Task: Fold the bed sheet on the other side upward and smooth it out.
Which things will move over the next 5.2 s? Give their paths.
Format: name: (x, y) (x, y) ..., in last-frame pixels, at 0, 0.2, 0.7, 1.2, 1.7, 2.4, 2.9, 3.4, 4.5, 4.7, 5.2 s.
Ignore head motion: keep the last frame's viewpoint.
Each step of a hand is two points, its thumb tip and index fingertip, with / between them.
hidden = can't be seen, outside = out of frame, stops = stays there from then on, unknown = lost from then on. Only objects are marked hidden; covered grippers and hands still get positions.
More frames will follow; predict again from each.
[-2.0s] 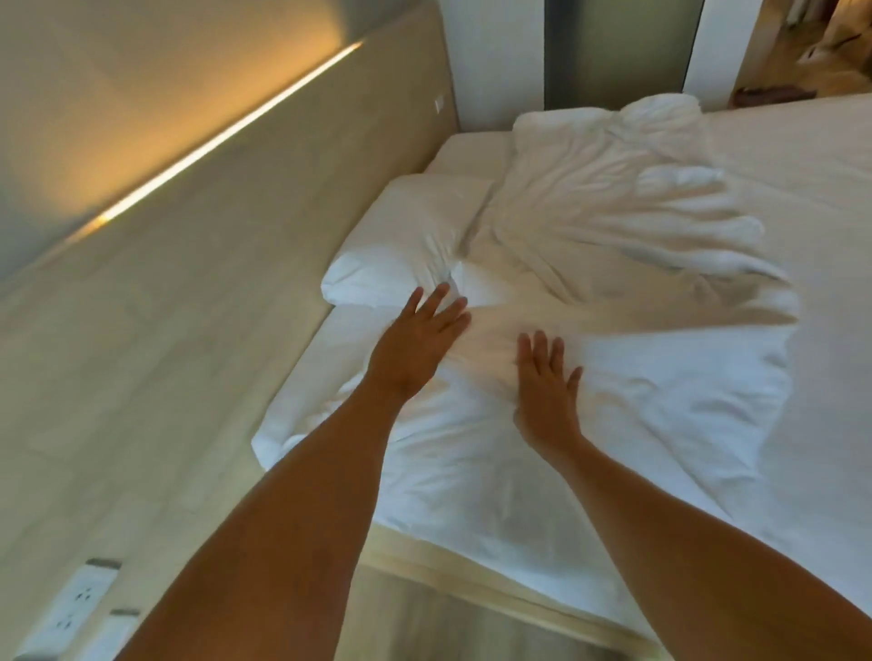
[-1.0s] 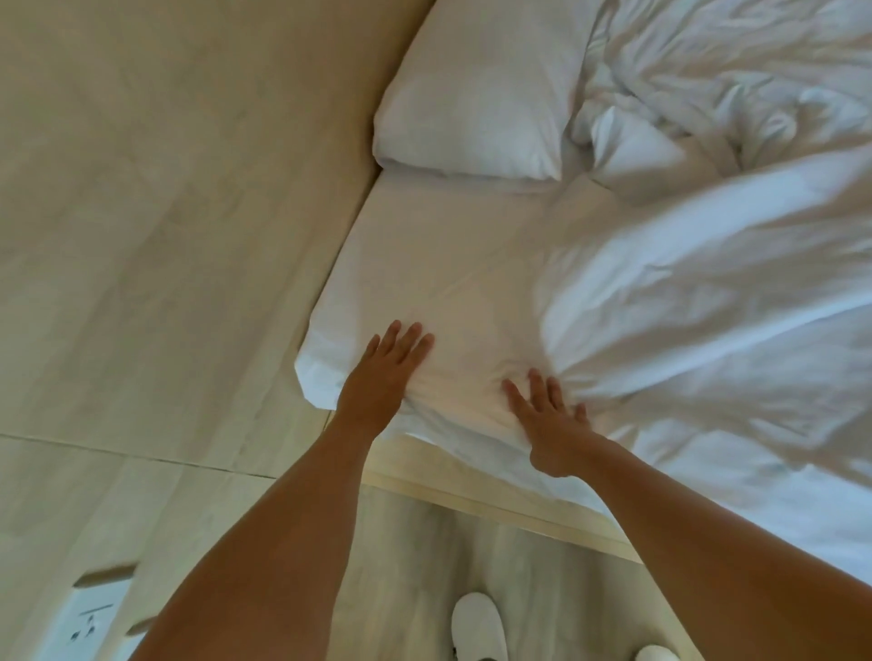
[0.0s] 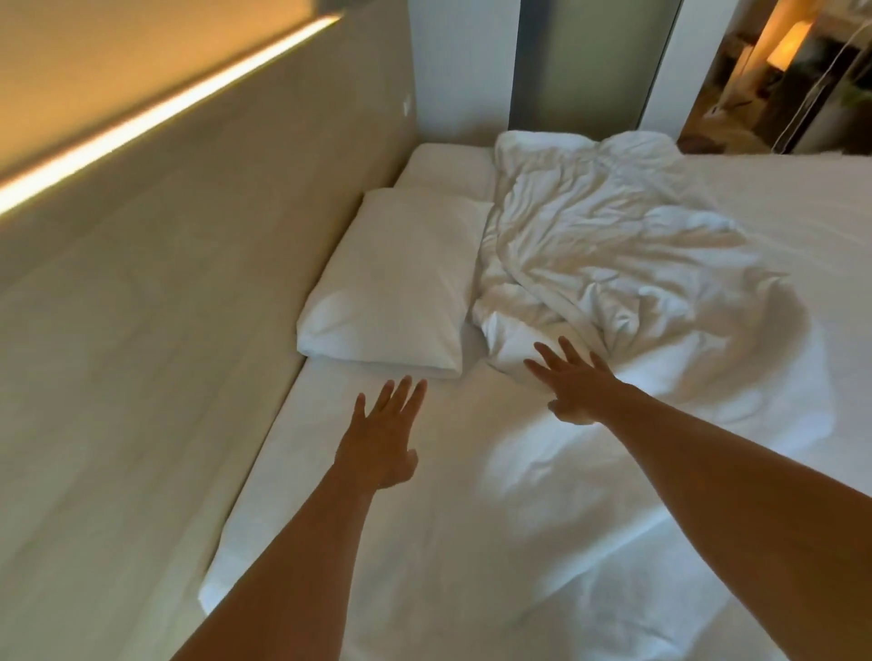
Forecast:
white quilt: (627, 348) (627, 348) (627, 348) (610, 354) (633, 348) (599, 313) (618, 327) (601, 322) (560, 287) (585, 378) (585, 378)
left hand: (416, 442)/(420, 375) (454, 412)/(449, 353) (480, 415)/(447, 367) (483, 421)/(438, 376) (480, 419)/(446, 377) (480, 365)/(472, 346) (583, 376)/(574, 367) (520, 335)/(518, 334) (422, 380)/(381, 350) (394, 394)/(357, 361) (412, 533)/(387, 465)
right hand: (557, 401)/(528, 352) (562, 375)/(523, 340) (502, 365)/(474, 338) (513, 400)/(474, 345) (508, 388)/(498, 364) (511, 342)/(510, 329) (617, 369)/(605, 363) (570, 305)/(567, 302) (479, 329)/(447, 296) (464, 346)/(428, 310) (503, 471)/(469, 411)

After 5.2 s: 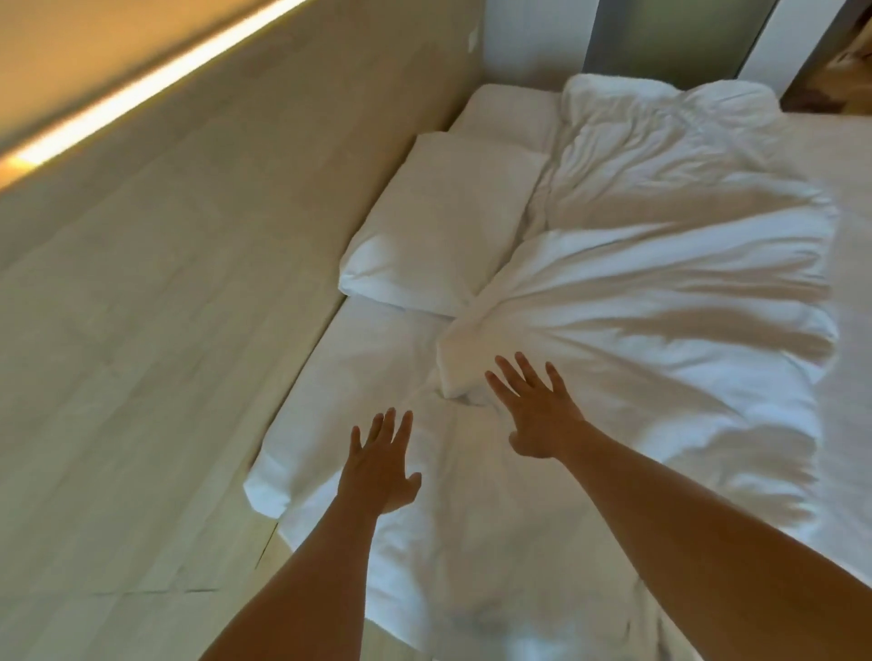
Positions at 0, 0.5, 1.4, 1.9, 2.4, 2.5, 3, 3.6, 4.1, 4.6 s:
white quilt: (627, 327) (627, 327) (605, 423) (610, 421) (623, 410) (622, 405) (634, 395) (609, 401) (622, 401) (616, 387)
left hand: (422, 468)/(406, 405) outside/(521, 579) (523, 571)/(518, 532) (527, 565)/(522, 546) (573, 561)/(537, 522) (574, 604)/(547, 508) (514, 562)/(539, 509) (522, 563)/(566, 531) (568, 597)/(566, 508) (570, 532)/(581, 487)
right hand: (514, 427)/(490, 367) (580, 637)/(577, 556) (588, 595)/(570, 566) (579, 594)/(581, 583) (630, 590)/(615, 559) (647, 574)/(636, 548) (610, 604)/(621, 571) (622, 558)/(625, 528) (617, 569)/(624, 504) (640, 574)/(649, 520)

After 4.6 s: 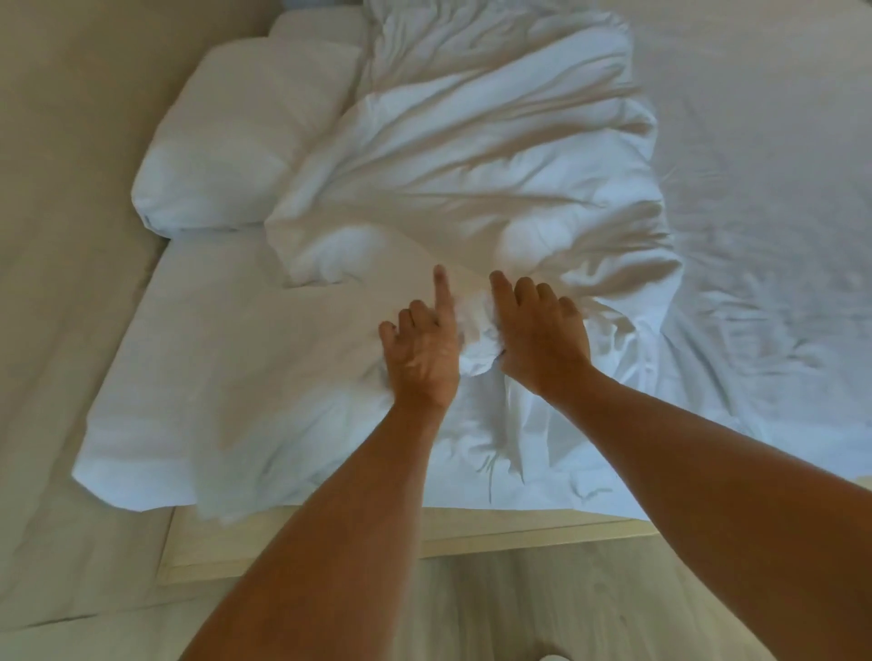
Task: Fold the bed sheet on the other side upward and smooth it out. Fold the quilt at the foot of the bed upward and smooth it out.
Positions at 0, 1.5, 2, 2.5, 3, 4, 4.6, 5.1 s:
white quilt: (470, 218) (826, 337) hidden hidden hidden (712, 94) (602, 137) (571, 95)
left hand: (439, 335)/(433, 282) outside/(748, 651) outside unknown
right hand: (518, 346)/(509, 286) outside unknown

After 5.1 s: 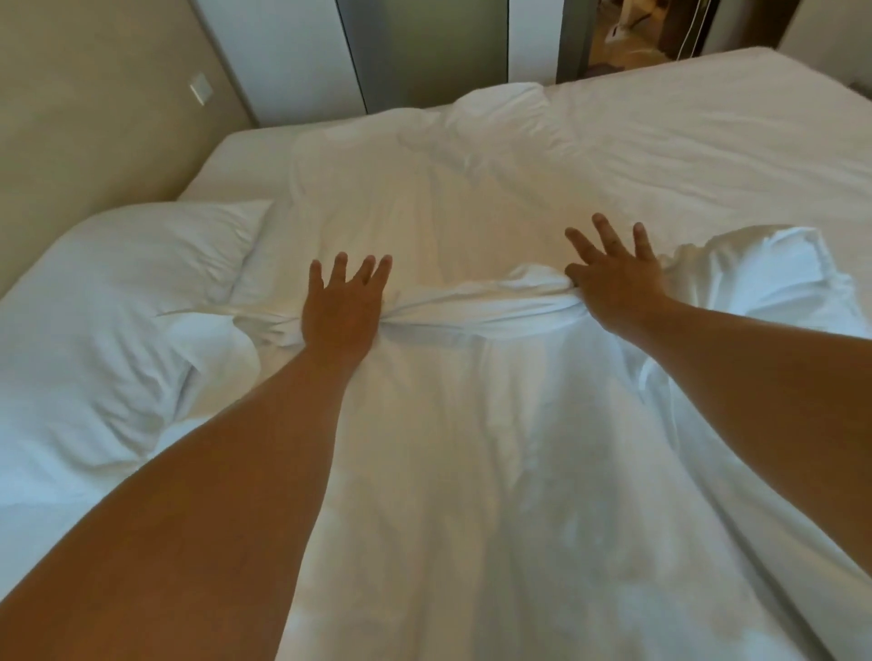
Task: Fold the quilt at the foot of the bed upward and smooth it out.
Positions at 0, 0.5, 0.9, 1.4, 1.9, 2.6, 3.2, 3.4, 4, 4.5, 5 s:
white quilt: (470, 341) (461, 320) (460, 312) (474, 367) (508, 442) (496, 534) (528, 606) outside outside hidden hidden
left hand: (362, 296)/(384, 249) (390, 337)/(392, 287) (387, 325)/(391, 281) (423, 396)/(404, 364) (468, 597)/(453, 532) outside outside outside outside unknown
right hand: (590, 289)/(569, 276) (534, 325)/(524, 278) (536, 325)/(524, 276) (541, 375)/(528, 339) (630, 542)/(603, 481) outside outside outside outside unknown

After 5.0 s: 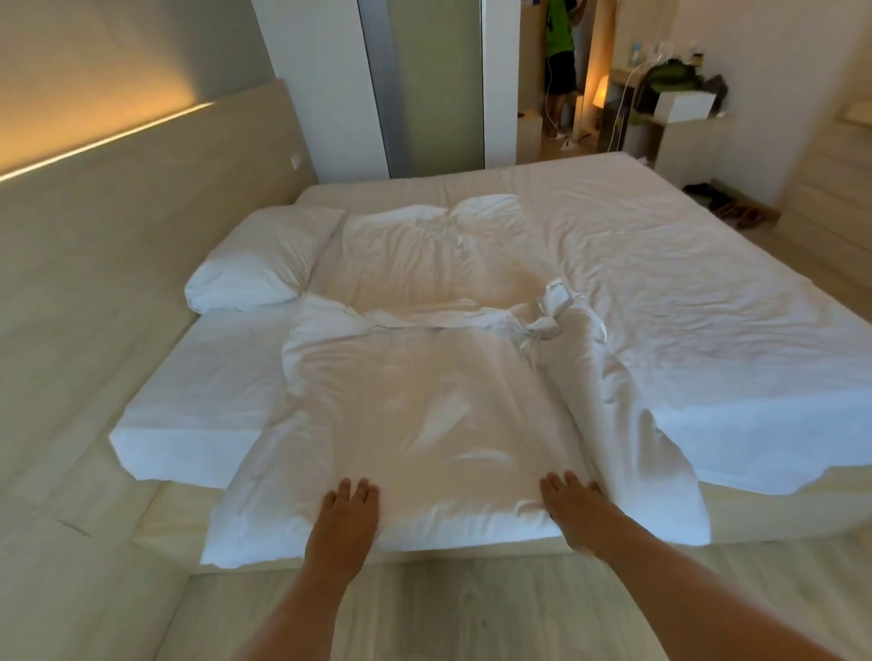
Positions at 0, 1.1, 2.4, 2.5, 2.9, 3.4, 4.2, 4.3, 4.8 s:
white quilt: (443, 368) (436, 259) (417, 176) (417, 187) (419, 202) (427, 225) (428, 246) (430, 247) (436, 242)
left hand: (336, 580)/(352, 525) (356, 241)/(365, 211) (376, 152)/(384, 124) (380, 176)/(389, 146) (384, 168)/(394, 150) (399, 194)/(399, 177) (396, 222)/(392, 213) (397, 223)/(393, 214) (415, 223)/(410, 214)
right hand: (570, 509)/(543, 466) (537, 219)/(530, 220) (465, 149)/(449, 122) (467, 166)/(447, 142) (463, 166)/(446, 147) (461, 184)/(459, 173) (458, 210)/(460, 206) (459, 210)/(460, 206) (461, 205)/(463, 200)

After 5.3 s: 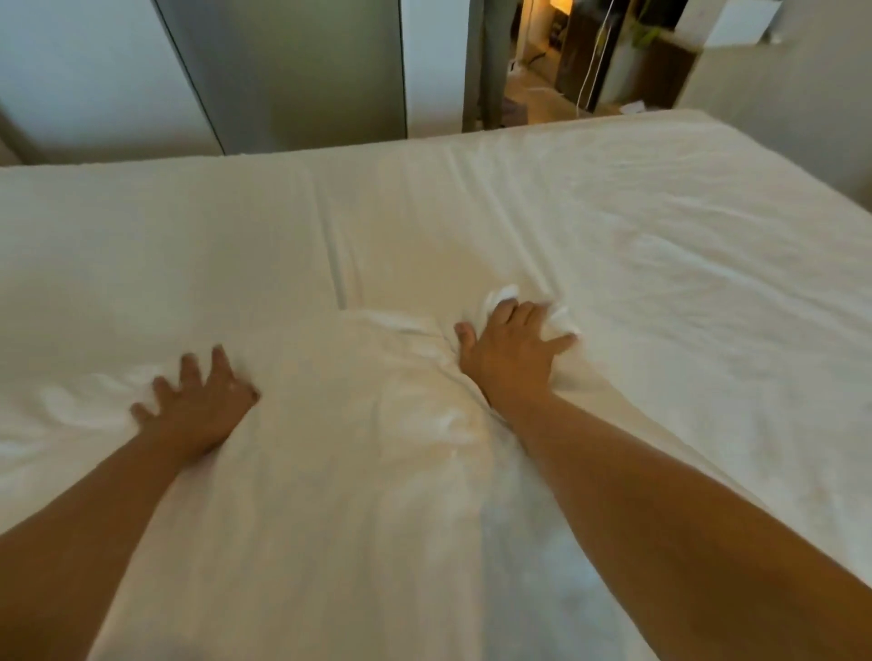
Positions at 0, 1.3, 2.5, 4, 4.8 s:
white quilt: (334, 491) (364, 475) (348, 579) outside (579, 643)
left hand: (251, 371)/(223, 341) (484, 395)/(469, 354) (635, 542)/(677, 467) outside outside
right hand: (463, 331)/(515, 315) (565, 388)/(604, 378) (628, 535)/(664, 489) outside outside

